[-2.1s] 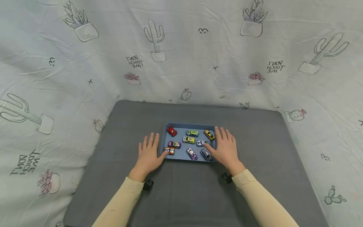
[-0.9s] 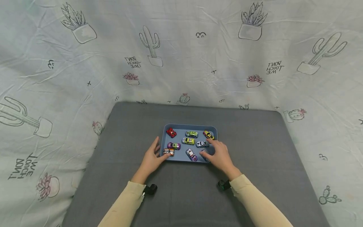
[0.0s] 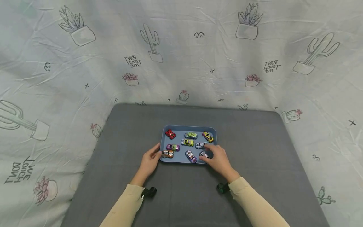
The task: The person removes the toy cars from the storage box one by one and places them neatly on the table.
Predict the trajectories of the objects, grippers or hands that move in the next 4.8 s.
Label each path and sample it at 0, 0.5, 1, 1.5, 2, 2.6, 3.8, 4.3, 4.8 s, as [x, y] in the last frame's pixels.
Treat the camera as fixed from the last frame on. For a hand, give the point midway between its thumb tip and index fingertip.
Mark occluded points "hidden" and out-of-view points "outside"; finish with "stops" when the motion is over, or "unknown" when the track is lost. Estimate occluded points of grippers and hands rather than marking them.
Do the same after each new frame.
silver and navy toy car: [204, 156] [205, 156] [205, 155] [205, 155] [212, 147] [225, 137] [225, 135] stops
right hand: [200, 153] [200, 154] [200, 155] [201, 154] [208, 147] [222, 136] stops

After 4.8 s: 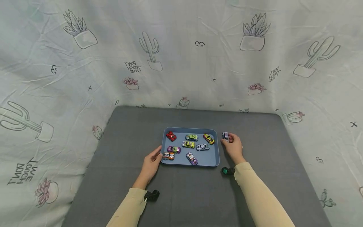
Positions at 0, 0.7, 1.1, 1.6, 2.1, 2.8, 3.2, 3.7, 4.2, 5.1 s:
white and purple toy car: [192, 158] [192, 158] [192, 158] [192, 158] [192, 158] [192, 158] [192, 157] [195, 155] [200, 151] [216, 143]
right hand: [224, 138] [225, 137] [219, 138] [201, 146] [193, 151] [189, 155] [189, 158] [190, 157] [195, 152] [212, 144]

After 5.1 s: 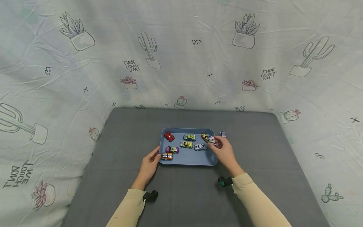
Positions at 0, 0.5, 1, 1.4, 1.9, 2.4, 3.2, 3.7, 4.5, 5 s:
white and purple toy car: [214, 141] [226, 140] [233, 140] [233, 136] [231, 136] [231, 137] stops
right hand: [210, 142] [222, 140] [231, 140] [233, 136] [232, 136] [230, 136] [230, 136] [230, 136] [221, 135] [204, 138]

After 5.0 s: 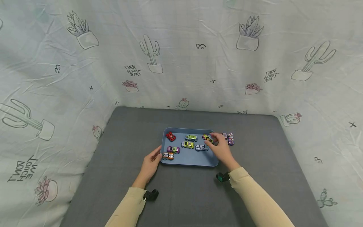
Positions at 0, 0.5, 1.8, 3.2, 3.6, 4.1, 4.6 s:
white and blue toy car: [202, 148] hidden [201, 150] [221, 139] [226, 143] [229, 144] [236, 139]
right hand: [206, 139] [195, 143] [198, 151] [217, 139] [225, 142] [228, 144] [235, 139]

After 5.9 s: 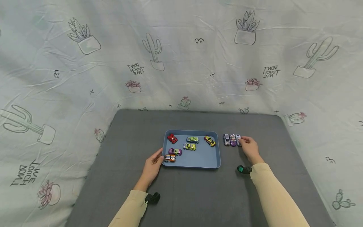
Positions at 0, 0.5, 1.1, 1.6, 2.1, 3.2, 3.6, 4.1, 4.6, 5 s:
yellow and black toy car: [210, 141] [210, 141] [210, 141] [210, 141] [210, 141] [209, 144] [211, 142] [223, 141] [234, 141] [244, 139]
right hand: [240, 139] [240, 139] [234, 136] [218, 136] [210, 140] [207, 144] [208, 142] [220, 141] [232, 141] [243, 139]

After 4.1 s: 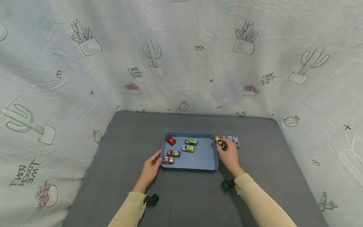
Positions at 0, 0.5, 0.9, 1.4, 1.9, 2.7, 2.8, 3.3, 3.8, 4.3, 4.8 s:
yellow and black toy car: [220, 143] [231, 142] [241, 141] [245, 141] [243, 140] stops
right hand: [217, 143] [230, 143] [240, 141] [247, 142] [245, 142] [243, 141] [243, 141] [244, 140] [215, 137] [198, 141] [190, 146]

